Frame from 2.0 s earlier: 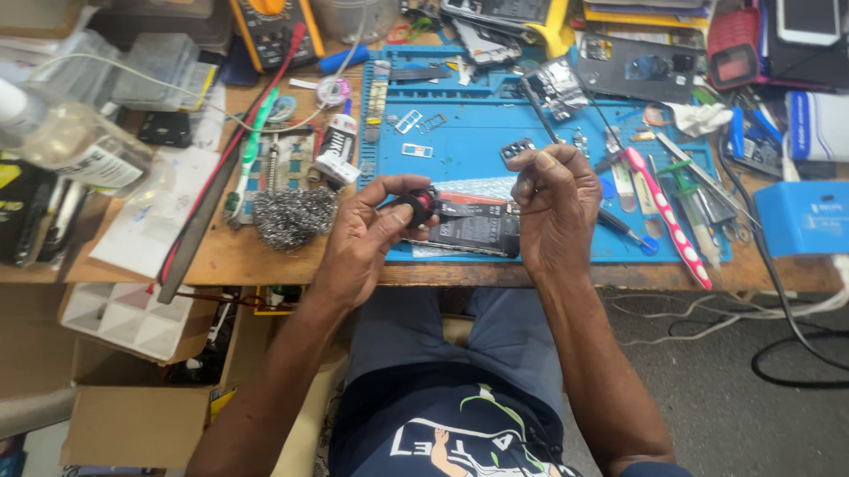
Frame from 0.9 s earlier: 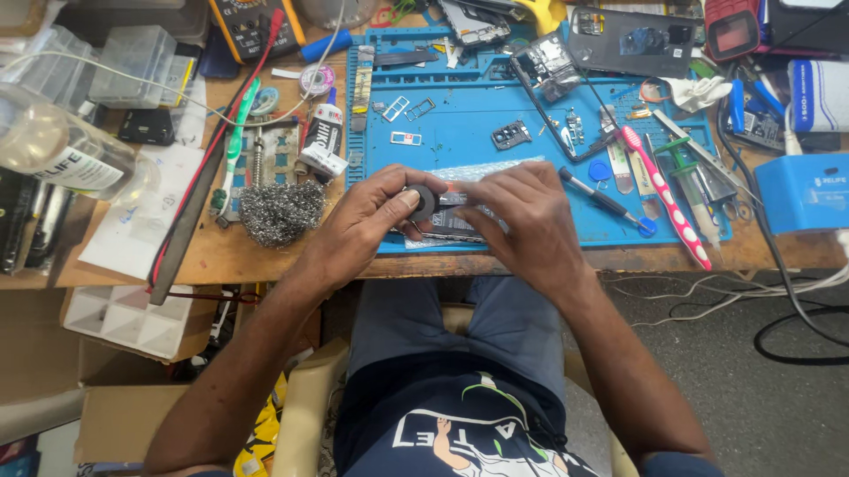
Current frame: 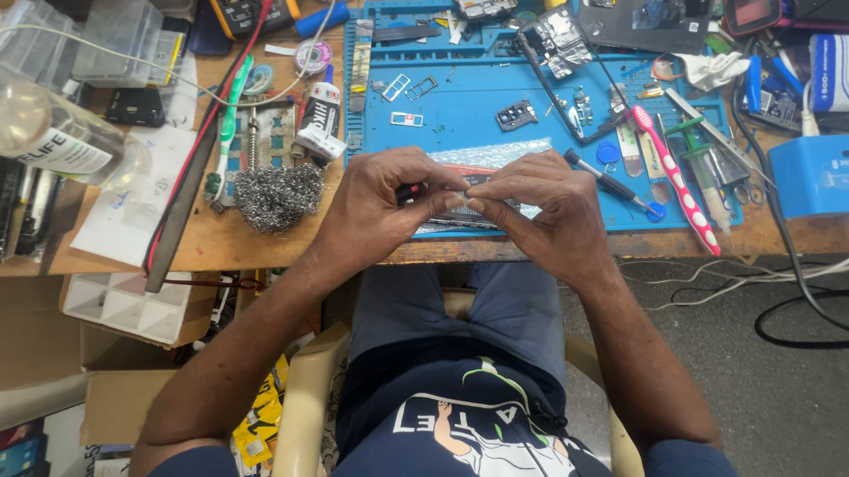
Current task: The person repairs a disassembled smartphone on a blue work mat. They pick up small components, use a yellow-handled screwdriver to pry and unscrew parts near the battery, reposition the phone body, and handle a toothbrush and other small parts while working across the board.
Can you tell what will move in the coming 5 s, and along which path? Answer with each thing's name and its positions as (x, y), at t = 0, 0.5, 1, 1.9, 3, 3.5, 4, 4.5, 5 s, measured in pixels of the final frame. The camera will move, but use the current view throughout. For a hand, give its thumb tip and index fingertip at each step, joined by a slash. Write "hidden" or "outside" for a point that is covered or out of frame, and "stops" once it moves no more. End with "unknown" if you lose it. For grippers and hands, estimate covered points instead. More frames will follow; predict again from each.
small black and red wire spool: (409, 193) (498, 213) (494, 196) hidden (490, 148) (470, 88) (508, 114) (297, 128) (296, 126)
yellow-handled soldering iron: hidden hidden hidden hidden outside outside outside (725, 230) (478, 192)
left hand: (462, 202)/(467, 187) (541, 215)/(544, 197) (526, 197)/(524, 193) (526, 211)/(528, 204) (509, 136)/(509, 129) (509, 80)/(512, 68) (551, 97)/(554, 88) (336, 98)/(327, 80) (338, 106)/(336, 101)
right hand: (474, 205)/(473, 195) (554, 217)/(557, 204) (572, 197)/(576, 188) (534, 216)/(537, 205) outside outside outside (694, 207)/(703, 193) (431, 178)/(409, 136)

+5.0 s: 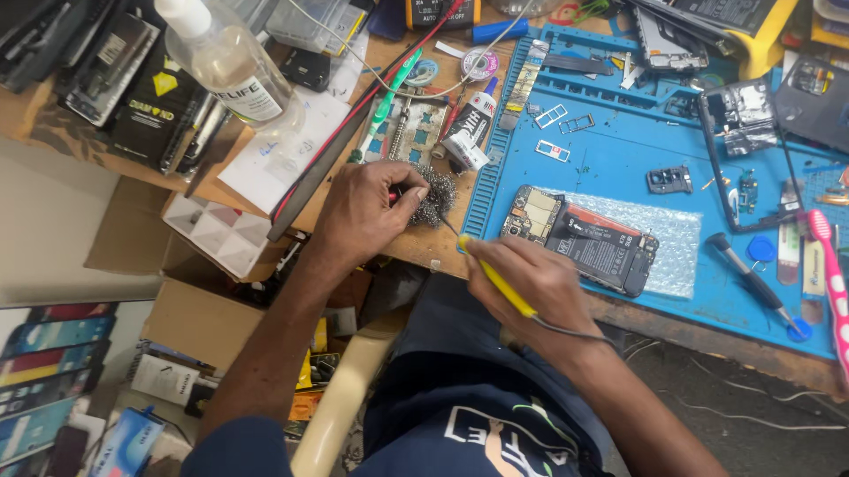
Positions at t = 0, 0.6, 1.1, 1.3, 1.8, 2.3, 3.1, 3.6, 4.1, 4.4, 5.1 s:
small black and red wire spool: (395, 196) (382, 245) hidden hidden hidden hidden hidden hidden hidden hidden hidden
yellow-handled soldering iron: (494, 276) (613, 317) (532, 321) (515, 318) (512, 311) (512, 306) (515, 302) (513, 300) (539, 305) (530, 309) (538, 306)
left hand: (424, 190)/(423, 185) (418, 222)/(421, 211) (405, 255)/(396, 256) (402, 260)/(395, 259) (407, 257)/(403, 255) (408, 259)/(407, 251) (412, 253)/(410, 248) (409, 251)/(407, 248) (423, 260)/(415, 259) (425, 258)/(419, 255) (429, 257)/(423, 256)
right hand: (468, 259)/(462, 234) (595, 294)/(594, 271) (501, 302)/(504, 286) (486, 300)/(485, 282) (481, 296)/(481, 277) (482, 293)/(480, 272) (486, 289)/(482, 268) (486, 288)/(482, 269) (513, 291)/(513, 272) (503, 296)/(503, 277) (508, 292)/(510, 271)

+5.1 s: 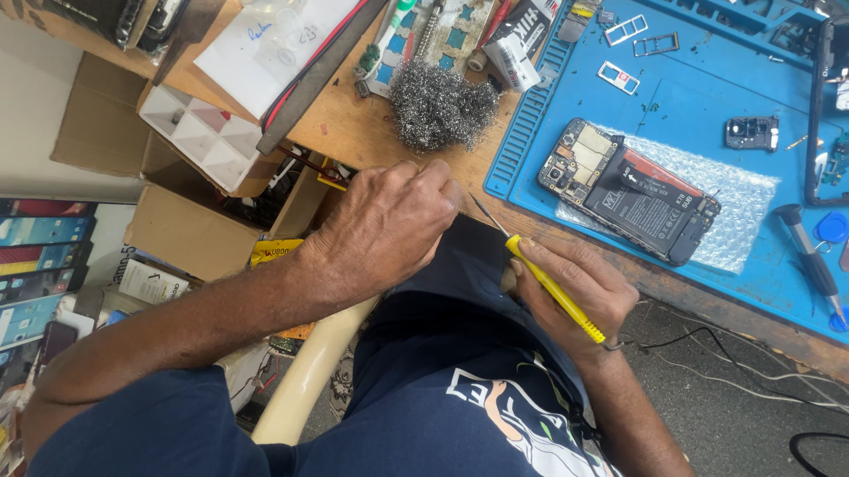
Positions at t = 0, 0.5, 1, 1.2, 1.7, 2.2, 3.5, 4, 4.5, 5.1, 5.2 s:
yellow-handled soldering iron: (547, 281) (543, 281) (542, 282) (542, 282) (567, 282) (586, 300) (558, 295) (561, 292) (555, 295) (556, 291) (560, 289)
left hand: (438, 211)/(432, 210) (438, 214)/(433, 206) (436, 211)/(433, 204) (438, 212)/(433, 205) (439, 215)/(433, 211) (453, 234)/(457, 241) (452, 228)/(457, 236) stops
right hand: (516, 260)/(525, 240) (515, 262)/(521, 241) (514, 260)/(520, 243) (513, 262)/(521, 243) (532, 260)/(544, 243) (548, 272)/(567, 258) (520, 274)/(534, 252) stops

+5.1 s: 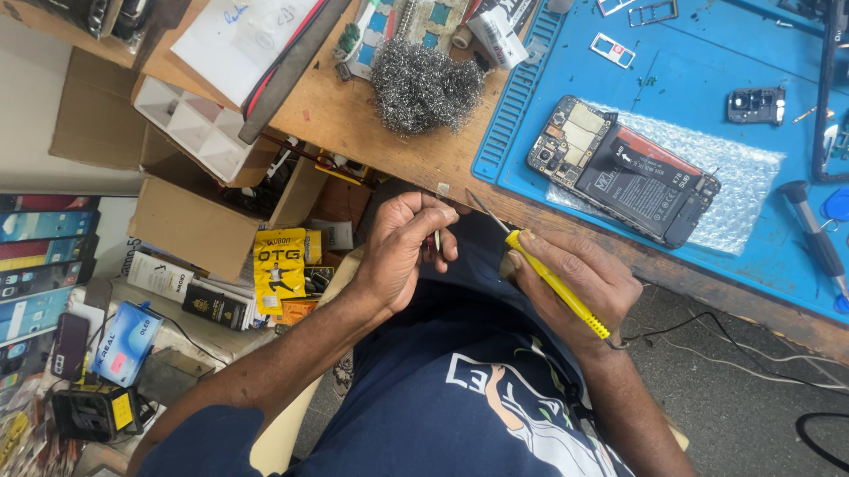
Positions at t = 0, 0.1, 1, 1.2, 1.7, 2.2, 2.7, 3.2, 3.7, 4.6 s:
small black and red wire spool: (436, 240) (436, 240) (603, 36) outside outside outside outside outside hidden hidden
yellow-handled soldering iron: (549, 276) (553, 273) (839, 288) outside outside outside outside (722, 28) (792, 186) (734, 193)
silver foil strip with yellow patch: outside outside outside outside outside outside (638, 3) (707, 48) (696, 65) (696, 65)
left hand: (447, 211)/(454, 217) (446, 210)/(451, 218) (491, 173)/(481, 176) outside outside outside outside outside outside (653, 11)/(648, 8)
right hand: (513, 256)/(526, 237) (516, 255)/(527, 235) (816, 245)/outside outside outside (805, 144)/outside outside (739, 76)/outside (751, 153)/(779, 105) (706, 175)/(724, 149)

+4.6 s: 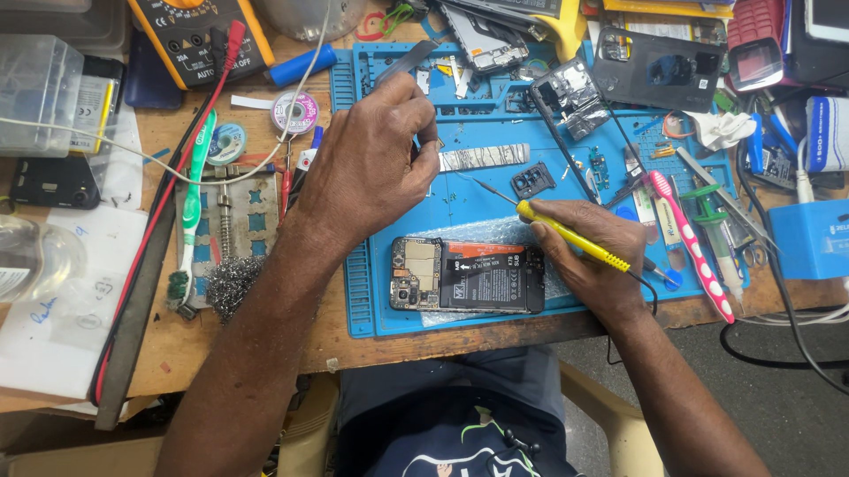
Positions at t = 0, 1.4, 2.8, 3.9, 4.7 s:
yellow-handled soldering iron: (561, 231) (657, 243) (636, 383) stops
left hand: (429, 139)/(424, 138) (447, 143)/(439, 138) (515, 351)/(508, 351) (514, 351)/(507, 352) (501, 348)/(499, 347)
right hand: (536, 224)/(536, 202) (650, 232)/(635, 215) (588, 363)/(600, 352) (592, 358)/(604, 350) (600, 367)/(608, 350)

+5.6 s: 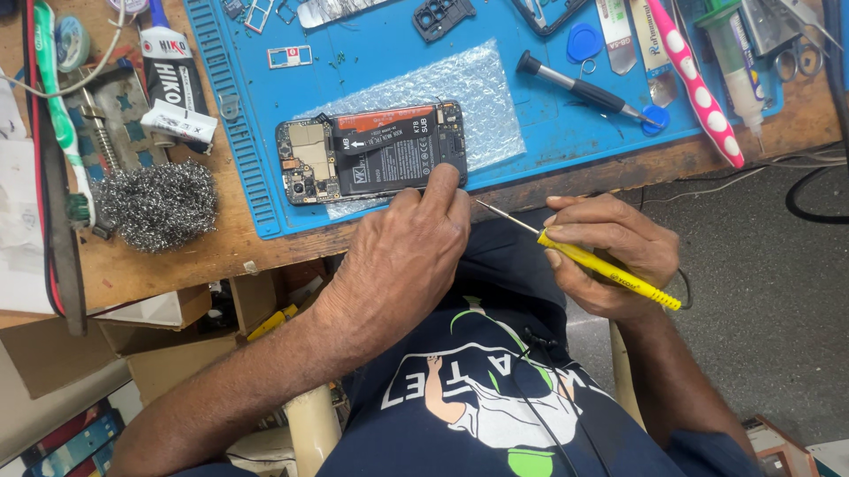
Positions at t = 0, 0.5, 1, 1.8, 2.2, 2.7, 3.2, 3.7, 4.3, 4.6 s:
yellow-handled soldering iron: (594, 262) (564, 245) (625, 230) (596, 256) (598, 256) (595, 249) (553, 253) (594, 238) (591, 262) (584, 268)
left hand: (435, 227)/(433, 223) (480, 236)/(470, 233) (447, 226)/(434, 222) (434, 232)/(431, 226) (436, 233)/(433, 228) (453, 236)/(447, 233) (474, 256)/(469, 237) (449, 227)/(437, 225) (444, 228)/(435, 230) (438, 228)/(434, 230)
right hand: (549, 244)/(558, 229) (495, 236)/(526, 221) (548, 213)/(591, 196) (541, 235)/(553, 221) (543, 238)/(554, 224) (541, 234)/(555, 211) (490, 234)/(509, 233) (532, 225)/(559, 207) (542, 236)/(555, 223) (534, 244)/(546, 234)

